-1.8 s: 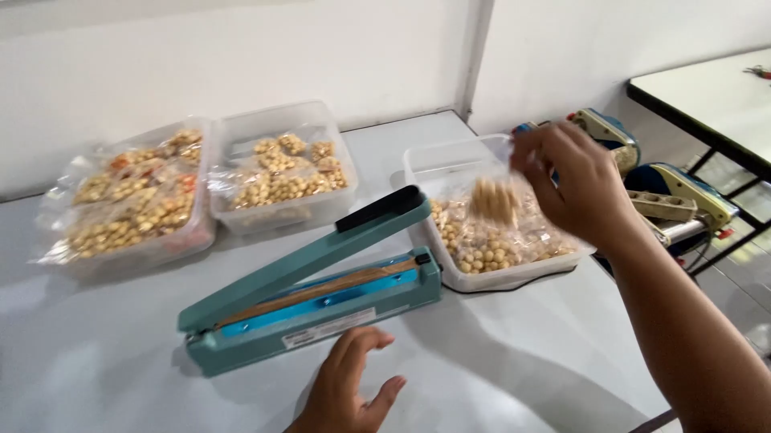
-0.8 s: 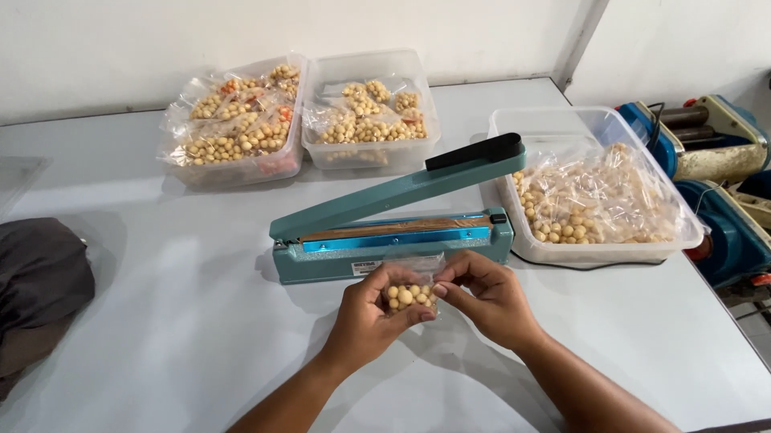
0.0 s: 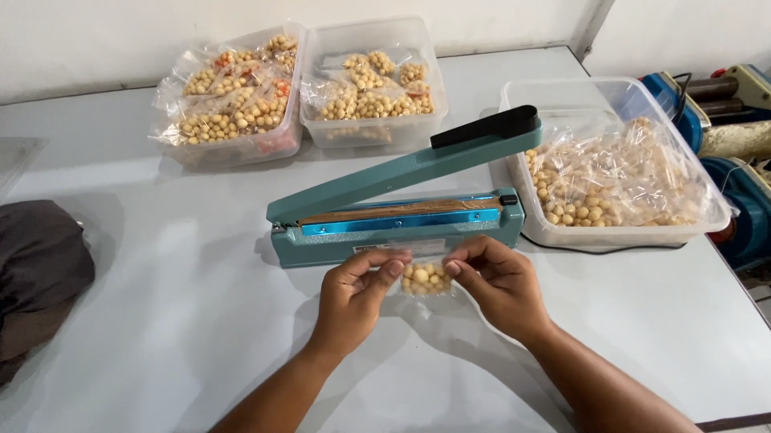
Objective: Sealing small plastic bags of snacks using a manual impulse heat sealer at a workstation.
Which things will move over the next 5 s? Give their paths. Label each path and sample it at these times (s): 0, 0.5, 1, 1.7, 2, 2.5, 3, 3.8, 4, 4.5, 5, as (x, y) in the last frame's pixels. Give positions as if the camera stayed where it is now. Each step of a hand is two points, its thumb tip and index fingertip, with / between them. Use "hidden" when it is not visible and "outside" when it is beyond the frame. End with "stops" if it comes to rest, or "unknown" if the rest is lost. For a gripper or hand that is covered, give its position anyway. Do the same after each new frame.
small clear bag of round snacks: (425, 274) (419, 270) (420, 267) (418, 271) (415, 264) (413, 273) (389, 255) (394, 255) (396, 252) (390, 246) (374, 231)
left hand: (398, 262)/(407, 253) (394, 260)/(399, 258) (392, 260)/(400, 256) (390, 260)/(396, 260) (390, 262)/(398, 255) (383, 251)/(390, 260) (355, 228)/(360, 241) (408, 287)/(397, 269) (412, 281)/(403, 260) (405, 264)/(395, 262) (383, 236)/(378, 251)
right hand: (449, 264)/(451, 262) (448, 261)/(449, 258) (447, 258)/(447, 256) (449, 263)/(444, 259) (448, 262)/(441, 247) (443, 253)/(439, 259) (420, 222)/(415, 239) (422, 219)/(417, 233) (424, 219)/(420, 232) (452, 206)/(453, 199) (448, 213)/(446, 206)

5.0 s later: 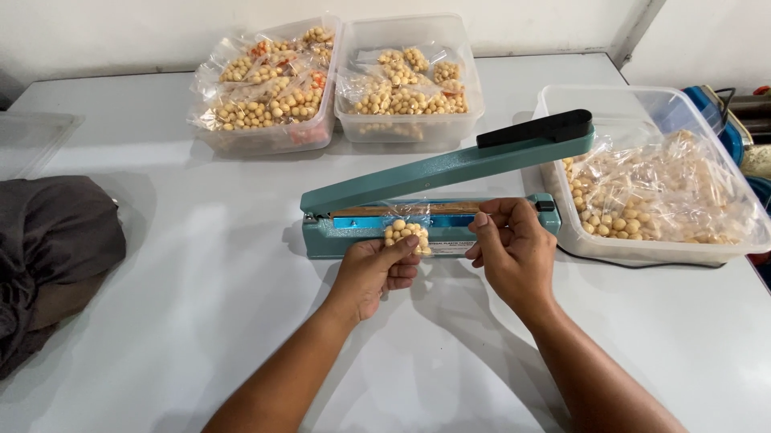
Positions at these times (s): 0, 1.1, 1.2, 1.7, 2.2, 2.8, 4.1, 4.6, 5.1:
teal impulse heat sealer with black handle: (437, 195) (436, 200) (437, 202) (435, 206) (435, 211) stops
left hand: (416, 237)/(409, 251) (408, 235)/(407, 238) (407, 233)/(409, 237) (404, 231)/(404, 241) (404, 231)/(404, 240) (408, 228)/(400, 247) (369, 237)/(392, 192) (371, 233)/(390, 194) (371, 230)/(391, 196)
right hand: (487, 218)/(485, 210) (479, 186)/(492, 122) (479, 192)/(495, 126) (483, 203)/(504, 142) (483, 211)/(503, 158) (481, 222)/(501, 165) (477, 242)/(497, 168) stops

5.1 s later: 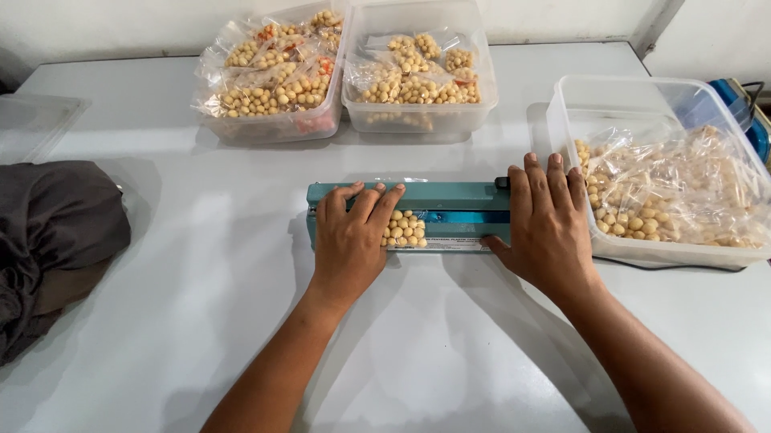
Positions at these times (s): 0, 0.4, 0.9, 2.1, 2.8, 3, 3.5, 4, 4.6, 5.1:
teal impulse heat sealer with black handle: (441, 210) (441, 209) (441, 209) (443, 204) (450, 188) stops
small clear bag of round snacks: (405, 227) (405, 227) (405, 227) (405, 227) (409, 221) (412, 218) (401, 209) (440, 237) (445, 247) (441, 252)
left hand: (379, 224)/(399, 190) (379, 239)/(400, 185) (381, 233)/(401, 186) (401, 243)/(395, 184) (410, 250)/(417, 224) (418, 219)/(416, 219) (403, 219)/(398, 201) (439, 261)/(439, 262) (437, 265)/(430, 240) (436, 269)/(430, 253)
right hand: (488, 237)/(514, 169) (488, 242)/(512, 163) (490, 240)/(511, 163) (481, 229)/(523, 146) (465, 235)/(472, 221) (452, 253)/(457, 248) (446, 261)/(451, 257) (445, 271)/(446, 255) (459, 267)/(461, 246) (454, 269)/(458, 251)

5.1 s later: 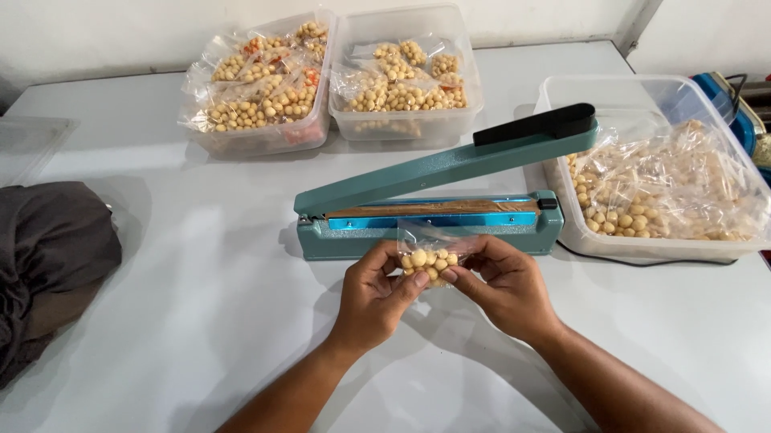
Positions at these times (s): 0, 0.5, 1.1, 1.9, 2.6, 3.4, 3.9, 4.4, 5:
small clear bag of round snacks: (429, 257) (431, 257) (431, 258) (429, 260) (431, 260) (420, 273) (430, 254) (430, 254) (428, 276)
left hand: (424, 274)/(418, 259) (427, 274)/(422, 263) (427, 273)/(420, 264) (429, 270)/(426, 267) (428, 272)/(424, 266) (397, 249)/(393, 244) (433, 279)/(418, 264) (429, 273)/(423, 267) (409, 251)/(409, 254)
right hand: (442, 273)/(445, 256) (435, 282)/(442, 258) (435, 279)/(445, 269) (437, 271)/(441, 265) (443, 265)/(446, 261) (427, 297)/(435, 270) (444, 265)/(442, 261) (433, 275)/(445, 273) (431, 291)/(433, 278)

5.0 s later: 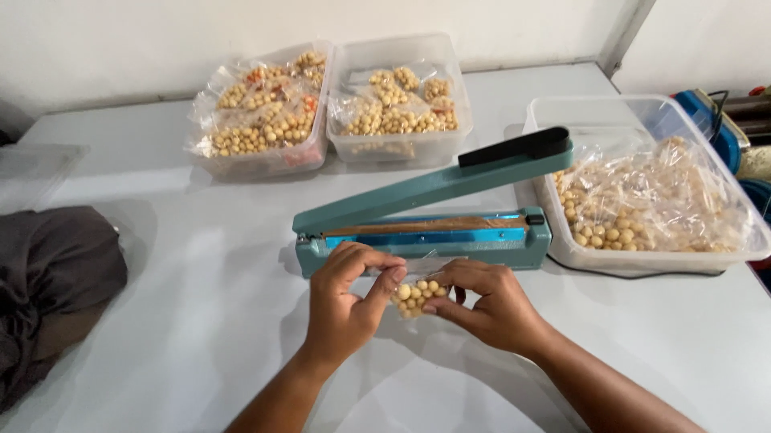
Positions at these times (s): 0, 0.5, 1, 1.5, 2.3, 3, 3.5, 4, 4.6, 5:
small clear bag of round snacks: (420, 291) (389, 135) (460, 58) hidden hidden hidden hidden hidden hidden hidden
small clear bag of round snacks: hidden hidden hidden (689, 149) (698, 106) (496, 307) (435, 288) (438, 297) stops
left hand: (402, 267)/(402, 270) (378, 80)/(377, 85) (443, 91)/(438, 75) (498, 268)/(498, 265) (495, 275)/(494, 261) (479, 299)/(489, 286) (421, 293)/(427, 283) (410, 284)/(420, 285) stops
right hand: (424, 306)/(427, 293) (518, 287)/(511, 270) (551, 260)/(547, 251) (705, 141)/(703, 137) (701, 109)/(720, 87) (525, 281)/(504, 258) (457, 295)/(449, 278) (463, 287)/(460, 285) (464, 284)/(467, 288) (464, 282)/(459, 287)

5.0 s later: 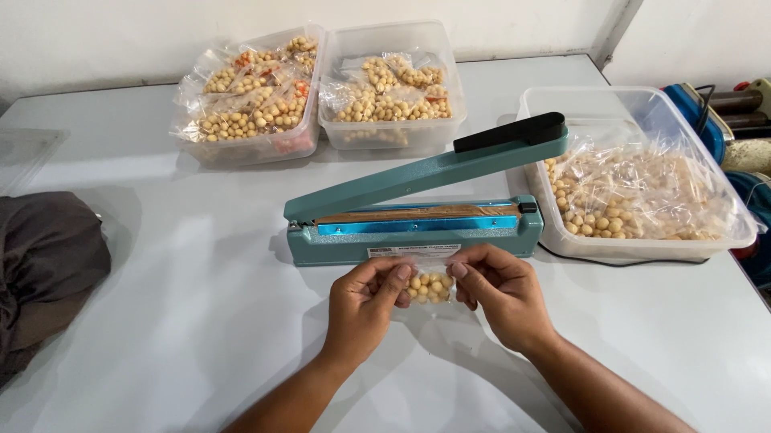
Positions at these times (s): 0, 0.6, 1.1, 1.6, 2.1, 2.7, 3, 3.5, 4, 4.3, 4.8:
small clear bag of round snacks: (430, 283) (430, 273) (426, 280) (427, 283) (411, 262) (407, 252) (410, 261) (418, 263) (419, 257) (406, 247) (391, 235)
left hand: (405, 271)/(412, 265) (403, 269)/(414, 270) (400, 268)/(404, 271) (396, 258)/(400, 266) (373, 243)/(379, 251) (377, 240)/(379, 243) (382, 235)/(379, 243) (430, 301)/(408, 256) (428, 281)/(416, 273) (415, 258)/(407, 265) (398, 239)/(391, 257)
right hand: (457, 267)/(452, 271) (460, 264)/(450, 265) (453, 263)/(448, 270) (459, 252)/(451, 265) (441, 230)/(435, 243) (439, 226)/(432, 244) (438, 230)/(435, 252) (454, 229)/(447, 246) (467, 212)/(466, 225) (481, 209)/(477, 217) (476, 217)/(473, 220)

